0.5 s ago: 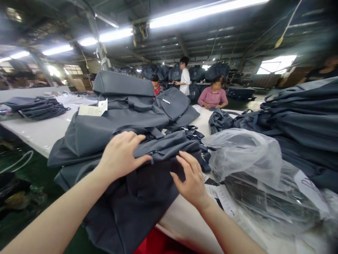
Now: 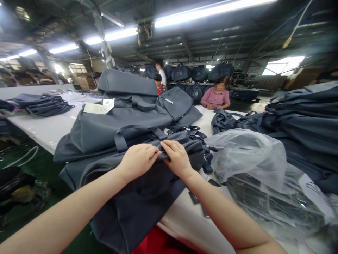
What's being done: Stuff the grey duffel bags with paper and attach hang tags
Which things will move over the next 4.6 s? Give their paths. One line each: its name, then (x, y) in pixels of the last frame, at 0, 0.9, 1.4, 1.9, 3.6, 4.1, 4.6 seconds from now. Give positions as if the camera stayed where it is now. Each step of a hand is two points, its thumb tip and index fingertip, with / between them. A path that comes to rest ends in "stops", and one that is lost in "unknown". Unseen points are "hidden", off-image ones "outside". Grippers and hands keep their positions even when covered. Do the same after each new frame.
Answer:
folded grey shoulder strap: hidden hidden hidden hidden (211, 161) (213, 154) (239, 183)
left hand: (158, 153)/(156, 153) (75, 190)/(74, 185) (90, 198)/(93, 189) (78, 226)/(78, 219) unknown
right hand: (164, 156)/(160, 144) (171, 146)/(165, 138) (120, 178)/(113, 165) (127, 161)/(129, 161) (211, 174)/(210, 169) (207, 149)/(208, 149) (237, 182)/(207, 170)

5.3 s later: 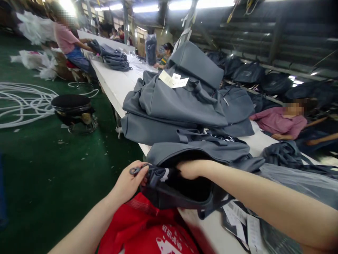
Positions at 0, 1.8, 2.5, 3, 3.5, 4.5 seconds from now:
grey duffel bag: (195, 175) (202, 164) (204, 161) (208, 157) (201, 168) (195, 165)
folded grey shoulder strap: (154, 174) (138, 179) (159, 161) (174, 149) (163, 160) (164, 163)
right hand: (181, 176)/(179, 176) (143, 182)/(145, 183) (146, 180)/(151, 177) (182, 161)/(173, 157) (177, 164)/(170, 161) (228, 189)/(221, 177)

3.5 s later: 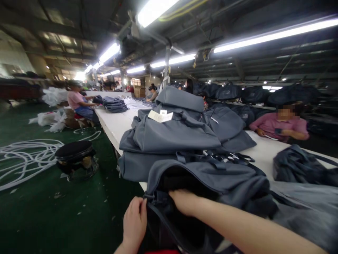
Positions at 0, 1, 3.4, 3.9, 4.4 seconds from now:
grey duffel bag: (206, 201) (197, 198) (287, 231) stops
folded grey shoulder strap: (161, 200) (159, 212) stops
left hand: (145, 200)/(145, 205) (177, 183)/(180, 176) unknown
right hand: (177, 201)/(171, 198) (234, 227)/(223, 211) unknown

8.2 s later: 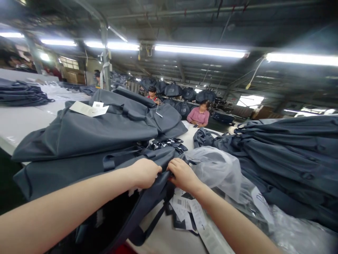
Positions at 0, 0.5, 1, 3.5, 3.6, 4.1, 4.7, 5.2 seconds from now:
grey duffel bag: (129, 201) (118, 205) (126, 189) (126, 197) stops
crumpled white paper: (134, 190) (130, 179) (54, 188) hidden outside (187, 251) (165, 247) outside
black and white hang tags: (205, 226) (205, 226) (205, 226) (206, 216) (212, 210) outside outside outside
left hand: (156, 177)/(158, 176) (155, 168)/(151, 170) (97, 183)/(86, 185) unknown
right hand: (169, 175)/(168, 172) (168, 172)/(169, 169) (168, 164)/(170, 163) (215, 237)/(208, 222) (221, 233)/(215, 221) outside (207, 250)/(210, 250) (214, 252)/outside

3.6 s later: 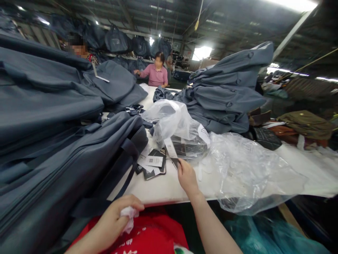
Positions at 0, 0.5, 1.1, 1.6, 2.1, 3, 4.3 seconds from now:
crumpled white paper: (128, 217) (149, 194) (127, 204) (130, 215) (121, 228) (133, 201) (125, 196)
black and white hang tags: (172, 154) (163, 189) (154, 201) (149, 211) (138, 251) (145, 210) (133, 206)
left hand: (134, 212)/(144, 211) (158, 194)/(158, 180) (135, 185)/(139, 195) (137, 209)/(139, 215) (127, 234)/(135, 236) (139, 200)/(142, 203) (136, 197)/(135, 198)
right hand: (179, 166)/(174, 160) (167, 189)/(163, 188) (164, 184)/(168, 182) (169, 183)/(171, 186) (165, 177)/(161, 181) (160, 179)/(153, 173) (161, 170)/(163, 176)

